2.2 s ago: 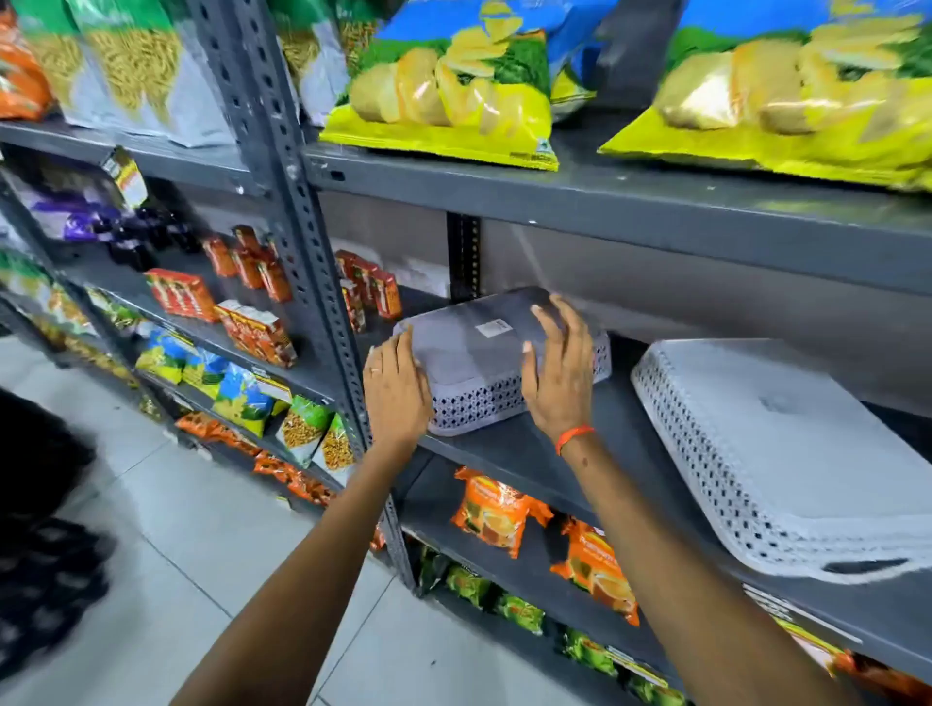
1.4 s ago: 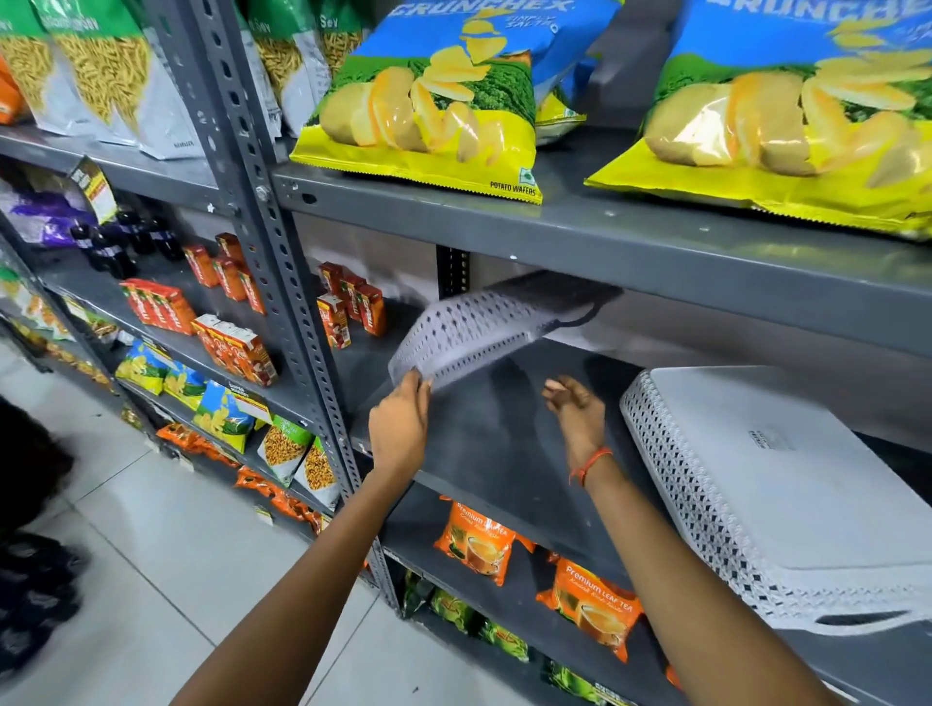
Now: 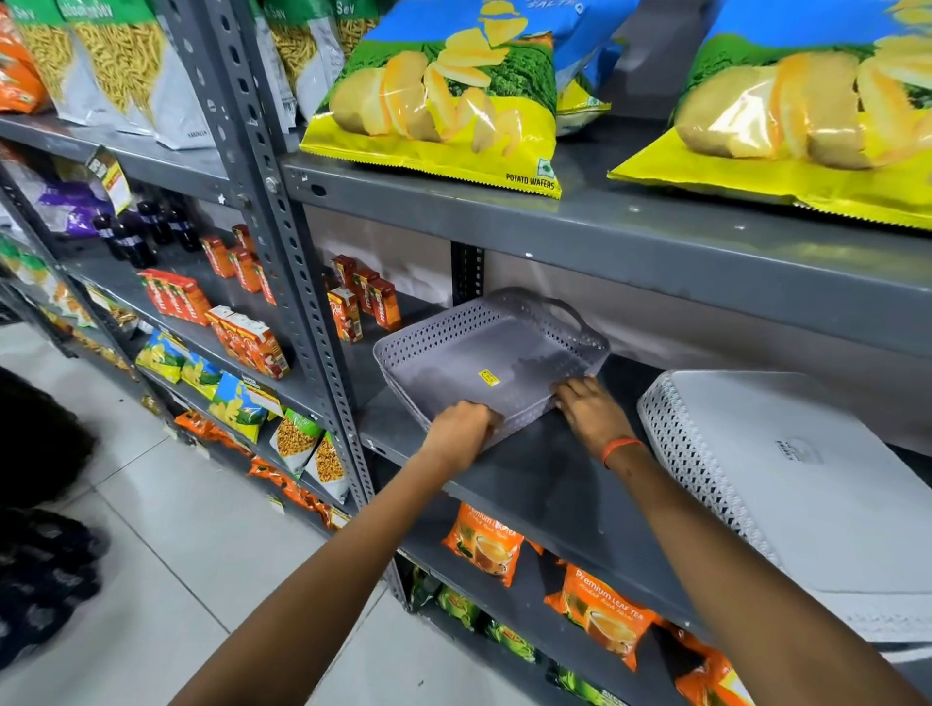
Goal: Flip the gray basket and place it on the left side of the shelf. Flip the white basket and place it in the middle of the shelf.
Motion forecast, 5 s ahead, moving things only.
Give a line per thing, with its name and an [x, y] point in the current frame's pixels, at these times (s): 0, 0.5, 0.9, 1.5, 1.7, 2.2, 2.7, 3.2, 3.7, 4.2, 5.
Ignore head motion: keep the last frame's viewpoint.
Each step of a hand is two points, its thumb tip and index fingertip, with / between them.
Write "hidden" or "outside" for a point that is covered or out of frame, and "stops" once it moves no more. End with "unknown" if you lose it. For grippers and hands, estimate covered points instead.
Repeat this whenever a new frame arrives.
gray perforated plastic basket: [491, 364] [497, 375] [500, 389] [501, 394] [499, 393] [463, 376] stops
white perforated plastic basket: [798, 488] [798, 488] [798, 488] [798, 488] [798, 488] [798, 488] [772, 490] [877, 501] [803, 480] [799, 485] [760, 500]
left hand: [472, 433]/[485, 433] [399, 414]/[416, 413] [380, 419]/[403, 397] [373, 425]/[397, 400] [373, 423]/[398, 391] [629, 485]/[637, 455] outside/[903, 688] outside [723, 509]/[743, 515] [804, 588]/[792, 571] [650, 529]/[643, 524]
right hand: [565, 410]/[558, 395] [577, 433]/[575, 436] [556, 474]/[548, 463] [551, 484]/[544, 474] [546, 481]/[542, 476] [869, 559]/[844, 518] outside outside outside/[921, 576] outside [909, 663]/[890, 633]

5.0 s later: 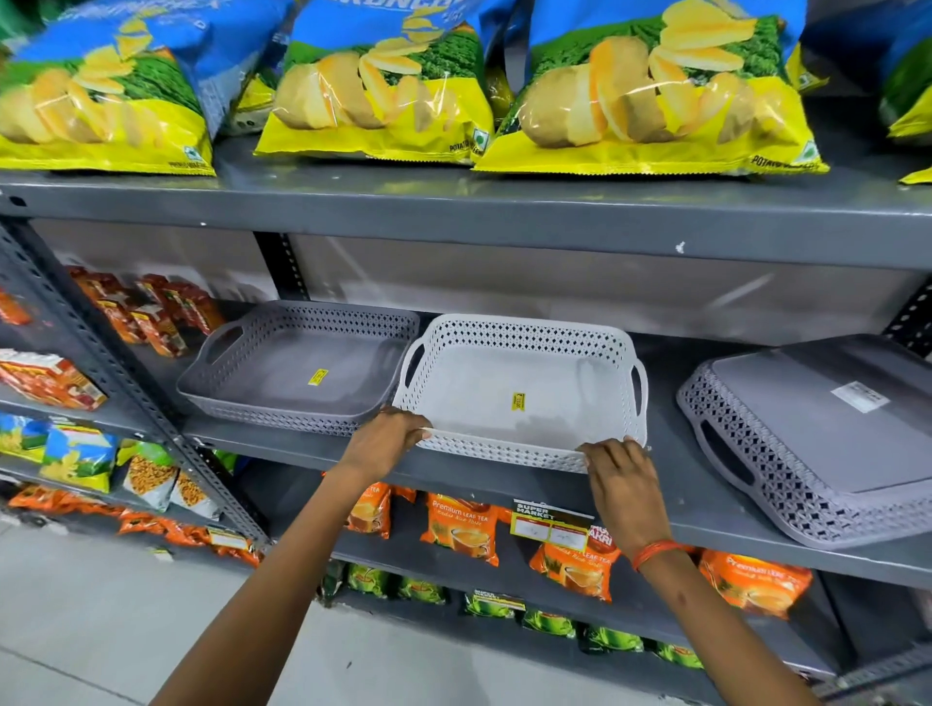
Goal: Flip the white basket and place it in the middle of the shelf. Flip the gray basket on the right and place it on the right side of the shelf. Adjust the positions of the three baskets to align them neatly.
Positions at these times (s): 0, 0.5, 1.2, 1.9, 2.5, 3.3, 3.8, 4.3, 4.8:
gray perforated plastic basket: [830, 429] [830, 429] [830, 429] [841, 432] [790, 388] [794, 411] [794, 425] [799, 425] [784, 409]
left hand: [424, 431]/[426, 431] [418, 427]/[422, 423] [495, 429]/[497, 403] [750, 489]/[747, 471] [718, 381]/[724, 396] [716, 469]/[705, 457] [679, 469]/[669, 455] [472, 360]/[441, 335] [415, 349]/[406, 356]
right hand: [599, 465]/[588, 450] [591, 466]/[581, 453] [637, 458]/[631, 433] outside [846, 475]/[822, 465] [822, 475]/[815, 483] [779, 488]/[774, 493] [637, 388]/[664, 379] [642, 381]/[647, 373]

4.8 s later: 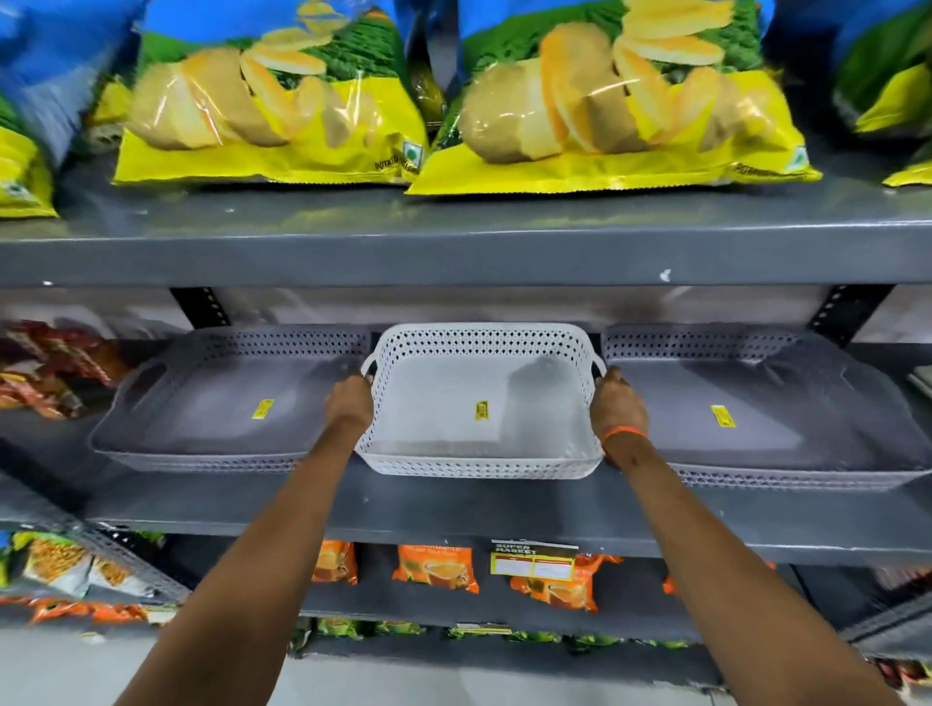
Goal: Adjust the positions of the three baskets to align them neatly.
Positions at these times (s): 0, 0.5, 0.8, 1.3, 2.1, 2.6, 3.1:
gray perforated plastic basket: [240, 399] [251, 393] [236, 416] [233, 417] [227, 424] stops
white perforated plastic basket: [482, 400] [483, 402] [482, 427] [484, 434] [484, 439] stops
gray perforated plastic basket: [750, 406] [739, 402] [756, 430] [768, 443] [774, 448] stops
left hand: [362, 382]/[353, 389] [369, 378]/[358, 385] [360, 400]/[350, 403] [358, 404]/[350, 406] [356, 408]/[348, 415] [356, 408]/[348, 414] [366, 404]/[342, 406]
right hand: [609, 391]/[613, 380] [613, 396]/[614, 390] [617, 411]/[625, 409] [626, 428]/[629, 415] [620, 423]/[626, 418] [617, 418]/[626, 418] [612, 417]/[628, 416]

